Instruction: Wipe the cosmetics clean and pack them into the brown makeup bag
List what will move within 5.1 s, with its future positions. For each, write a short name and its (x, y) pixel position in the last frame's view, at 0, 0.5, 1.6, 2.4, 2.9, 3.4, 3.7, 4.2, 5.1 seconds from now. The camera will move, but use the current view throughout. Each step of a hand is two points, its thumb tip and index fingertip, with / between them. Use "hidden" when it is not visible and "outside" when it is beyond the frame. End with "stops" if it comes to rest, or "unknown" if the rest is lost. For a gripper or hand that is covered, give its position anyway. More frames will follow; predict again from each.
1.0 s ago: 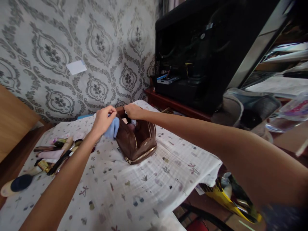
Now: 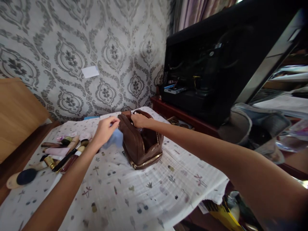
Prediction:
light blue cloth: (115, 138) (125, 132) (124, 131) (111, 158) (72, 158) (79, 160) (51, 163) (59, 163) (53, 159)
left hand: (118, 122)/(120, 125) (135, 115)/(133, 115) (135, 114)/(133, 116) (110, 165)/(112, 163) (66, 160)/(67, 156) (72, 160)/(75, 160) (40, 166)/(46, 163) (54, 164)/(62, 157) (46, 154)/(48, 150)
right hand: (133, 124)/(132, 122) (144, 112)/(143, 112) (144, 113)/(141, 114) (113, 177)/(103, 169) (103, 176)/(98, 167) (104, 177)/(99, 173) (105, 177)/(99, 174) (105, 176)/(100, 176) (106, 177)/(99, 170)

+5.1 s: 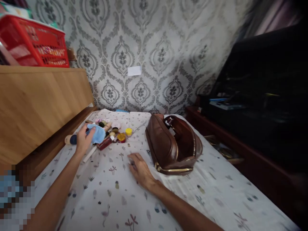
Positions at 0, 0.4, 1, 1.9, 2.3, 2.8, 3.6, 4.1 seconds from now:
light blue cloth: (97, 133) (108, 140) (126, 151) (119, 154) (132, 156) (120, 153) (124, 153) (134, 158)
white tube with black cap: hidden (127, 159) (130, 158) (128, 158) (133, 160) (130, 157) (132, 159) (129, 155)
right hand: (131, 165)/(126, 157) (128, 162)/(127, 152) (132, 163)/(130, 157) (134, 164)/(133, 160) (133, 163)/(134, 158) (136, 162)/(136, 156) (136, 164)/(135, 160) (137, 161)/(135, 158)

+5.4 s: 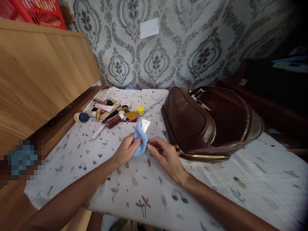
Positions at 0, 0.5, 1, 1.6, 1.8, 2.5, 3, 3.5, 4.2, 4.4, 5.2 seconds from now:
light blue cloth: (140, 141) (142, 146) (135, 140) (135, 143) (134, 140) (139, 145) (133, 145) (127, 141) stops
white tube with black cap: (144, 128) (152, 138) (156, 133) (153, 134) (156, 134) (161, 134) (140, 141) (144, 135) (231, 89) (210, 100) (201, 105)
left hand: (144, 136)/(142, 143) (146, 141)/(138, 153) (140, 136)/(139, 135) (137, 132)/(136, 138) (141, 139)/(138, 135) (142, 139)/(142, 144) (136, 133)/(133, 136) (128, 134)/(127, 130) (128, 132)/(130, 128) (130, 130)/(130, 125) (132, 130)/(131, 126)
right hand: (146, 147)/(146, 149) (152, 137)/(151, 144) (164, 130)/(157, 133) (160, 133)/(153, 133) (163, 131)/(157, 134) (152, 141)/(149, 143) (146, 155)/(143, 143) (164, 142)/(162, 139) (289, 76)/(264, 67) (244, 85)/(225, 83) (216, 85)/(207, 86)

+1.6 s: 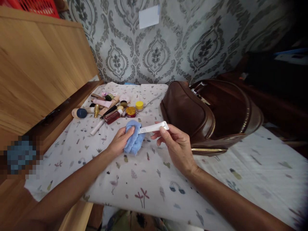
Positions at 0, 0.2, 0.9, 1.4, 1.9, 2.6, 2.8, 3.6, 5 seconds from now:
light blue cloth: (134, 137) (134, 135) (138, 139) (132, 139) (126, 135) (127, 133) (127, 133) (128, 135) hidden
white tube with black cap: (152, 128) (155, 129) (160, 128) (139, 135) (143, 129) (232, 81) (210, 93) (200, 99) (199, 95)
left hand: (136, 126)/(135, 133) (140, 133)/(137, 129) (141, 133)/(141, 139) (135, 127)/(132, 130) (127, 129)/(126, 124) (127, 127)/(129, 122) (129, 124)/(129, 120) (131, 125)/(130, 121) unknown
right hand: (160, 127)/(153, 127) (162, 125)/(157, 128) (151, 134)/(148, 137) (145, 149)/(142, 137) (163, 135)/(161, 133) (297, 64)/(271, 56) (247, 76)/(228, 75) (218, 78)/(208, 78) (138, 140)/(140, 142)

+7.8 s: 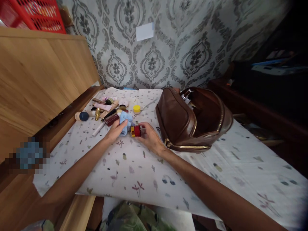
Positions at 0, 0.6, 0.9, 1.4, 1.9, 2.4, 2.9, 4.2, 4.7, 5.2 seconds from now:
light blue cloth: (125, 122) (133, 126) (128, 128) (133, 125) (132, 126) (138, 131) (129, 129) (137, 130) (184, 107) (181, 116)
red jar with gold lid: (136, 131) (136, 133) (134, 132) (138, 131) (137, 133) (137, 132) (137, 132) (154, 114) (205, 91) (192, 108)
left hand: (129, 121)/(131, 123) (133, 126)/(134, 131) (129, 122)/(130, 132) (135, 129)/(138, 130) (134, 130)/(136, 127) (141, 139)/(140, 122) (141, 137)/(139, 124) (146, 122)/(139, 124) (183, 112)/(189, 113) (177, 114)/(185, 112)
right hand: (137, 137)/(137, 126) (135, 138)/(136, 128) (133, 137)/(135, 127) (132, 138)/(137, 127) (133, 135)/(135, 129) (136, 134)/(138, 130) (134, 139)/(139, 128) (150, 122)/(157, 106) (203, 93)/(211, 86) (189, 116)/(192, 105)

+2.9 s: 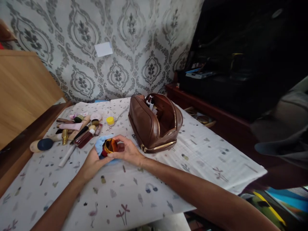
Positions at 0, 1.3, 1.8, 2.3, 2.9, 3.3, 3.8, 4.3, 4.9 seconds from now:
light blue cloth: (102, 146) (108, 146) (146, 114) (145, 122) (143, 124) (143, 124) (146, 117) (146, 115) (122, 144)
red jar with gold lid: (110, 147) (121, 126) (156, 98) (154, 112) (153, 122) (153, 122) (154, 123) stops
left hand: (115, 152)/(112, 138) (115, 135)/(110, 139) (146, 118)/(151, 118) (142, 121)/(148, 118) (136, 125)/(144, 118) (136, 126)/(146, 118) (136, 113)/(148, 117) (138, 108)/(145, 110) (114, 146)/(125, 136)
right hand: (107, 157)/(112, 143) (117, 136)/(122, 118) (154, 101)/(160, 94) (154, 119)/(154, 109) (154, 129)/(153, 123) unknown

